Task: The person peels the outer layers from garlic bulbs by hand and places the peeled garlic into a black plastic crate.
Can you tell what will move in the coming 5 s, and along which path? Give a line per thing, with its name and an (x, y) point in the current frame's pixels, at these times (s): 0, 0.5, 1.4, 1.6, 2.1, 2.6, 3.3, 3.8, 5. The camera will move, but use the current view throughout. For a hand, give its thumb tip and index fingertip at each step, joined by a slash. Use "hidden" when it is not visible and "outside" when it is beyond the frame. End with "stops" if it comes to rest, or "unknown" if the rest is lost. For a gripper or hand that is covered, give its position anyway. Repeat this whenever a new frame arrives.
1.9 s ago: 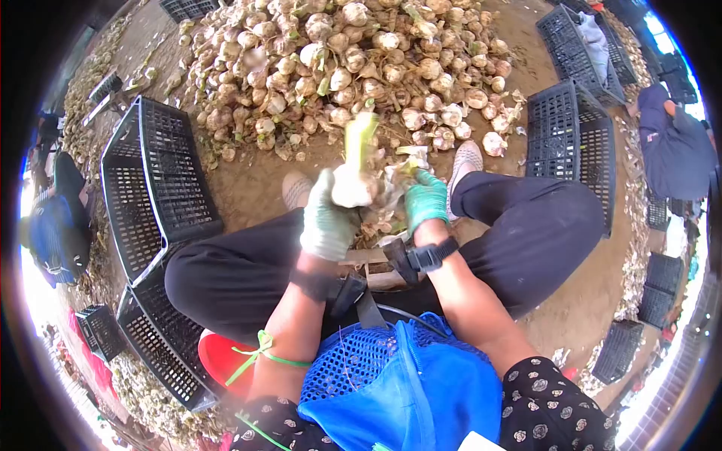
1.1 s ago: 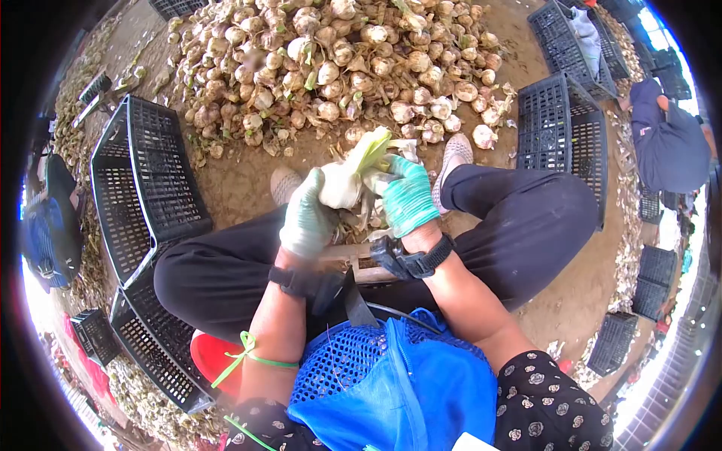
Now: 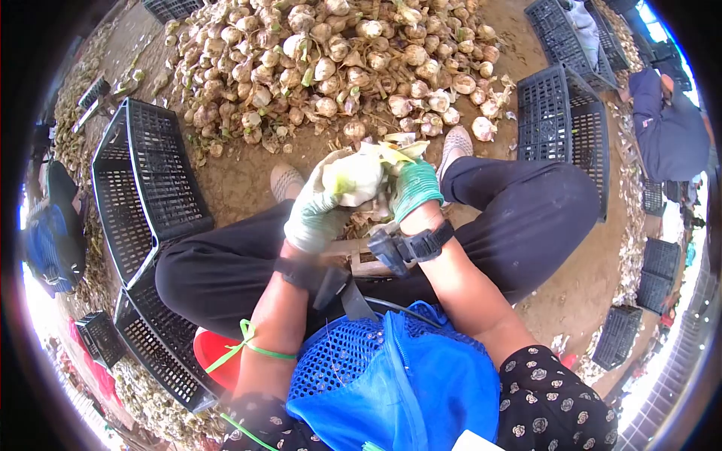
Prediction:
garlic bulb with long thick green stem: (354, 180) (335, 182) (334, 201) (331, 202) (332, 207) (328, 205) (337, 191) (298, 195) hidden
left hand: (337, 195)/(350, 153) (310, 172)/(328, 155) (299, 168)/(325, 152) (275, 175)/(322, 151) (311, 182)/(331, 152) (304, 172)/(328, 153) (329, 175)/(329, 160) (253, 170)/(285, 160) (309, 116)/(302, 116)
right hand: (388, 161)/(384, 147) (398, 157)/(396, 152) (364, 178)/(356, 166) (375, 173)/(372, 159) (340, 202)/(337, 183) (350, 201)/(347, 173) (373, 181)/(378, 165) (342, 197)/(338, 153) (374, 158)/(366, 152)

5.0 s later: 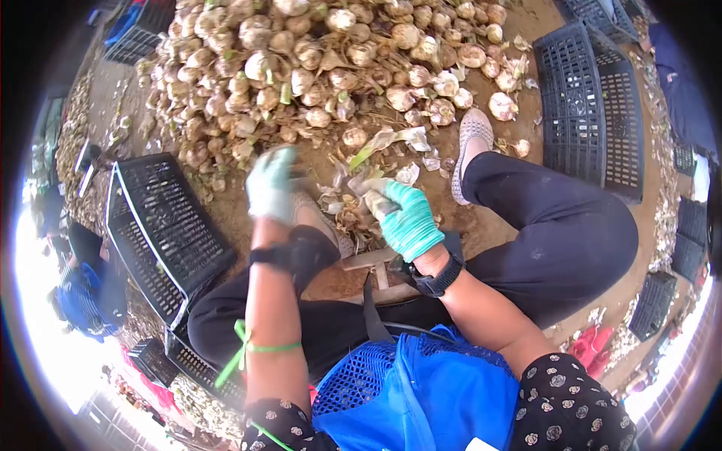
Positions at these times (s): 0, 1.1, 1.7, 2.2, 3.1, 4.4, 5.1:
garlic bulb with slim green stem: (354, 138) (347, 215) (352, 236) (349, 223) (327, 217) (315, 189) (462, 139)
left hand: (289, 155)/(284, 152) (360, 242)/(350, 195) (358, 270)/(356, 218) (320, 244)/(342, 209) (299, 224)/(313, 207) (277, 180)/(318, 166) (451, 103)/(452, 109)
right hand: (370, 198)/(360, 191) (373, 204)/(367, 193) (371, 241)/(365, 233) (384, 224)/(386, 217) (399, 215)/(393, 204) (401, 210)/(405, 172) (485, 139)/(496, 118)

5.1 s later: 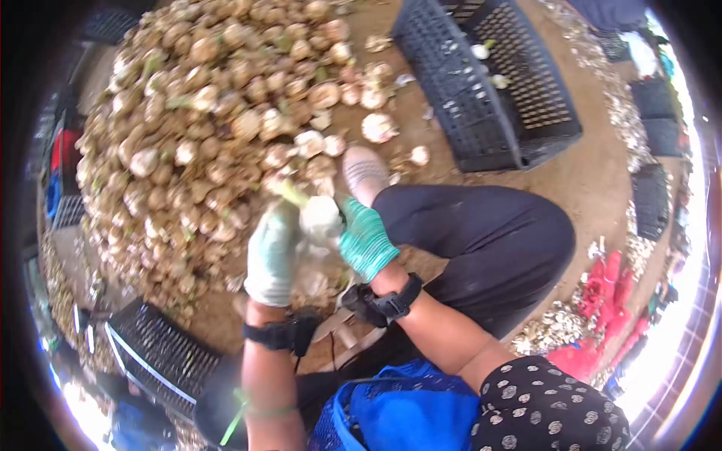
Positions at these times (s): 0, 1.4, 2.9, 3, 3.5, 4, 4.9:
garlic bulb with pinkish skin: hidden (272, 333) (255, 349) (252, 351) (271, 341) (269, 345) (252, 358)
left hand: (273, 210)/(289, 202) (296, 346)/(256, 312) (239, 360)/(257, 333) (236, 368)/(247, 336) (290, 357)/(254, 328) (288, 364)/(251, 330) (235, 371)/(247, 340)
right hand: (322, 221)/(331, 185) (266, 318)/(268, 311) (267, 343)/(262, 332) (269, 343)/(261, 332) (268, 340)/(269, 322) (277, 339)/(273, 325) (283, 338)/(266, 331)

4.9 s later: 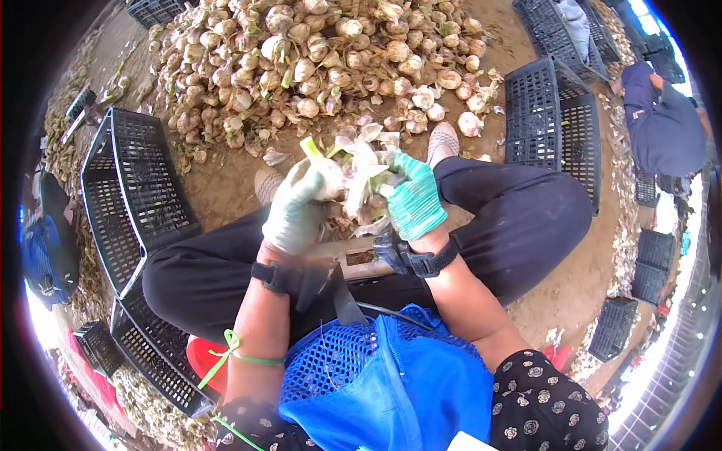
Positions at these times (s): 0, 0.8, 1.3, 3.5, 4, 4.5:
garlic bulb with pinkish skin: (326, 179) (329, 186) (334, 199) (239, 199) (242, 220) (226, 221)
left hand: (308, 172)/(330, 164) (344, 207)/(328, 157) (343, 216)/(345, 165) (253, 166)/(245, 146) (196, 193)/(226, 180) (183, 203)/(210, 187)
right hand: (380, 177)/(372, 160) (357, 177)/(357, 169) (353, 185)/(352, 175) (276, 217)/(280, 172) (275, 213)/(262, 200) (260, 218)/(249, 208)

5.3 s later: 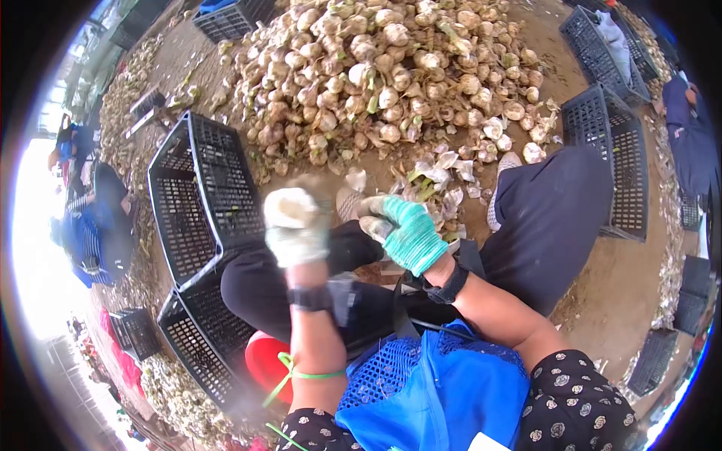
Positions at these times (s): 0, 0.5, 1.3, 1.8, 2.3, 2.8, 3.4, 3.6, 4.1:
garlic bulb with pinkish skin: (290, 210) (223, 143) hidden hidden hidden hidden hidden hidden hidden
large garlic bulb with brown skin: hidden hidden (425, 185) (425, 185) (411, 181) (423, 206) (420, 215) (417, 215) (412, 213)
left hand: (258, 205)/(272, 185) (357, 91)/(339, 83) (379, 149)/(368, 147) (416, 188)/(405, 179) (401, 165)/(402, 191) (439, 224)/(419, 177) (430, 237)/(412, 189) (430, 237)/(411, 189) (428, 226)/(424, 193)
right hand: (367, 223)/(365, 209) (411, 181)/(405, 176) (436, 176)/(431, 175) (452, 162)/(448, 160) (426, 179)/(428, 183) (425, 188)/(429, 201) (435, 202)/(430, 201) (429, 205)/(428, 206) (434, 201)/(432, 198)

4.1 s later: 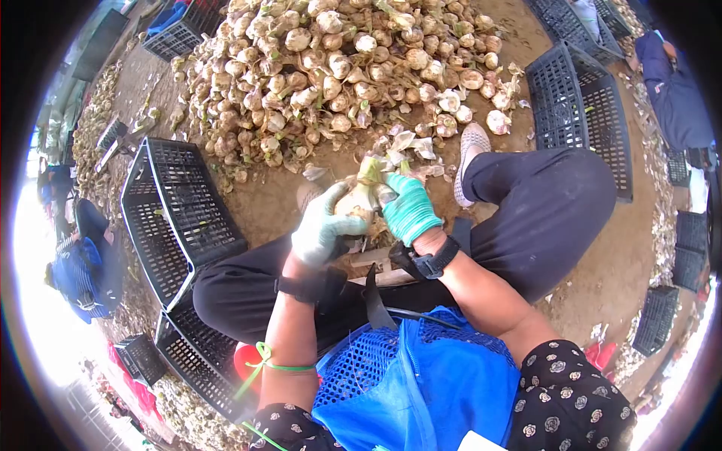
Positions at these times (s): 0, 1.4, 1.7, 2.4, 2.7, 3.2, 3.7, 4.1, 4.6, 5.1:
large garlic bulb with brown skin: (355, 206) (338, 184) (262, 159) (364, 125) (354, 127) (563, 131) (589, 141) (589, 141) hidden hidden
garlic bulb with short stem: hidden hidden hidden hidden hidden hidden (462, 122) (431, 140) (395, 175) (362, 162)
left hand: (364, 220)/(363, 184) (290, 167)/(330, 154) (232, 158)/(249, 142) (362, 93)/(383, 101) (373, 100)/(379, 105) (453, 109)/(443, 102) (455, 114)/(450, 117) (440, 163)/(428, 120) (402, 175)/(398, 148) (337, 153)/(369, 149)
right hand: (379, 190)/(378, 187) (417, 185)/(424, 186) (418, 183)/(426, 171) (410, 156)/(422, 132) (494, 107)/(491, 102) (569, 118)/(559, 105) (473, 122)/(480, 113) (436, 134)/(431, 136) (416, 166)/(417, 158) (398, 177)/(396, 171)

